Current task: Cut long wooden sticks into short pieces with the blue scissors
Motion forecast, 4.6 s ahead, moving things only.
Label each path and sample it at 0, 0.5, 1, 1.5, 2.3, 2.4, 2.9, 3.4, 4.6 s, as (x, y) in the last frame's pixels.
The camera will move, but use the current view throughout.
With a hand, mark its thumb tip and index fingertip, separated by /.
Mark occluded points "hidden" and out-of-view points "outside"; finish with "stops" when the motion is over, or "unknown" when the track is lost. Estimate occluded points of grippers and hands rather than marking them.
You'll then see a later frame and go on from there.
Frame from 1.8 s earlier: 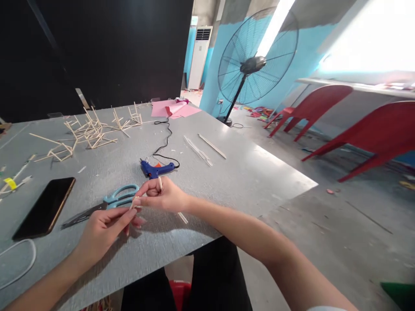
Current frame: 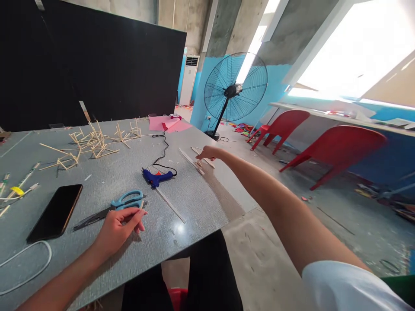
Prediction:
long wooden stick: hidden (151, 191) (157, 196) (155, 184) (148, 200) (148, 201) (142, 196) (142, 198) (115, 186)
short wooden stick piece: (142, 206) (144, 208) (146, 210) (136, 198) hidden hidden hidden hidden hidden
left hand: (145, 212)/(147, 221) (139, 205)/(145, 209) (151, 214)/(157, 220) (141, 202)/(147, 208) (143, 209)/(151, 217) (144, 210)/(151, 220) (143, 207)/(151, 216) (146, 208)/(151, 215) (126, 195)/(131, 201)
right hand: (196, 156)/(199, 154) (146, 170)/(137, 185) (145, 191)/(146, 195) (151, 185)/(151, 193) (146, 189)/(151, 199) (147, 189)/(150, 199) (139, 202)/(144, 211) (139, 203)/(144, 212) (139, 201)/(138, 208)

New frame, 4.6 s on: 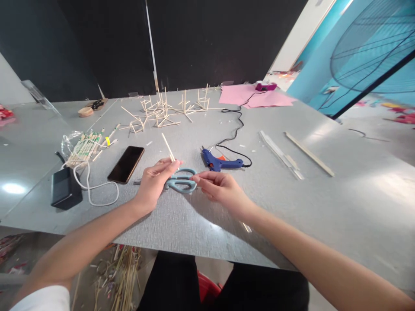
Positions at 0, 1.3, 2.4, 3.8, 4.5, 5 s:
long wooden stick: (170, 152) (180, 161) (185, 168) (186, 171) (197, 174) (197, 175)
left hand: (180, 166)/(184, 174) (188, 172)/(193, 176) (194, 178)/(198, 185) (195, 181)/(197, 190) (203, 192)/(206, 201) (203, 191)/(204, 196)
right hand: (193, 177)/(189, 184) (184, 212)/(200, 223) (197, 191)/(191, 186) (200, 191)/(188, 188) (193, 182)/(195, 193) (193, 183)/(195, 192)

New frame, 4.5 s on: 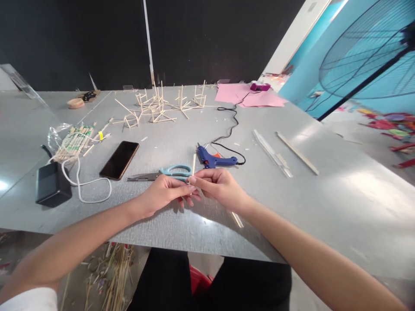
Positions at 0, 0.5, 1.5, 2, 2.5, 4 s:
right hand: (189, 178)/(190, 190) (189, 179)/(191, 189) (189, 177)/(187, 186) (188, 178)/(188, 189) (189, 178)/(190, 189) (192, 171)/(187, 182)

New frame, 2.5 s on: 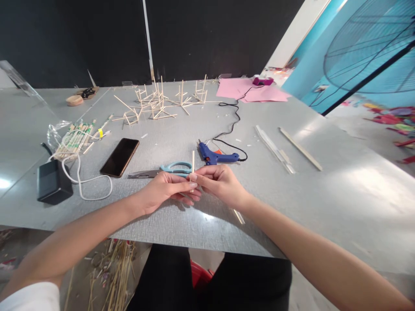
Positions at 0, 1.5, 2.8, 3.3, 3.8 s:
blue-handled scissors: (163, 171) (163, 171) (158, 173) (191, 141) (254, 142)
long wooden stick: (193, 168) (191, 168) (205, 213) (201, 205) (196, 174)
left hand: (200, 185)/(201, 190) (198, 184)/(198, 189) (203, 239)/(203, 239) (201, 227)/(202, 228) (201, 188)/(203, 196)
right hand: (190, 175)/(191, 186) (192, 167)/(188, 179) (181, 179)/(175, 172) (196, 167)/(194, 165) (221, 161)/(226, 158)

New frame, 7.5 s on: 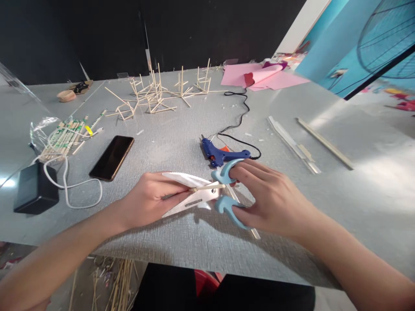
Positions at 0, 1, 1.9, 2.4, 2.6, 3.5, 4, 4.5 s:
long wooden stick: (207, 187) (209, 188) (210, 188) (210, 189) (210, 189) (210, 190) (211, 195) (212, 195)

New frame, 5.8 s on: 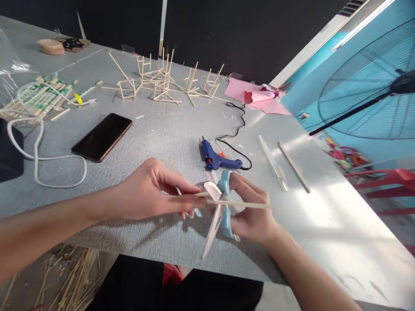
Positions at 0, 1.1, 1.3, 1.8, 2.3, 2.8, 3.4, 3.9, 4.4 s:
long wooden stick: (233, 204) (235, 205) (238, 203) (241, 212) (239, 209) (238, 203) (238, 207) (235, 208) (244, 214)
short wooden stick piece: (202, 194) (202, 194) (203, 198) (205, 199) (205, 200) (204, 195) hidden hidden (207, 214)
left hand: (204, 208)/(207, 218) (208, 210)/(212, 209) (207, 213)/(210, 218) (215, 218)/(211, 221) (214, 227)/(211, 218) (210, 217)/(212, 210) (207, 215)/(211, 210) (204, 212)/(206, 209) (209, 217)/(213, 218)
right hand: (215, 202)/(220, 200) (217, 206)/(218, 202) (223, 207)/(224, 206) (215, 205)/(218, 201) (216, 206)/(220, 203) (215, 201)/(219, 201) (217, 204)/(222, 204) (216, 203)/(222, 203) (217, 208)/(222, 208)

